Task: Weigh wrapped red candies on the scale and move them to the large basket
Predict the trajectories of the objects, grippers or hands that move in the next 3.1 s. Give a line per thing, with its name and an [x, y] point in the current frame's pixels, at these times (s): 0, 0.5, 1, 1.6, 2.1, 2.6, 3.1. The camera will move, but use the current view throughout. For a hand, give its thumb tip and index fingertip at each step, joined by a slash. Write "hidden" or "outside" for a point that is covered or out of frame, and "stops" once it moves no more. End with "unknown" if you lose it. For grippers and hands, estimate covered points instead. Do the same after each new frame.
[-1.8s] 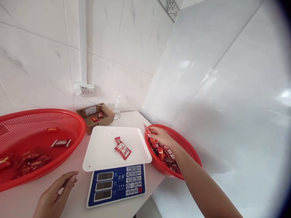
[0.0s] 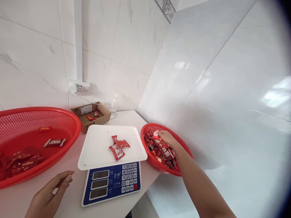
red candy packet with round white logo: [157, 134] [129, 129] [163, 130] [137, 152] [127, 153] [132, 151] [132, 151]
right hand: [156, 130]/[155, 135] [132, 127]/[128, 131] [161, 131]/[161, 131] [136, 154]/[133, 145] [125, 150]/[119, 141] [157, 148]/[155, 145] [161, 163]/[156, 160]

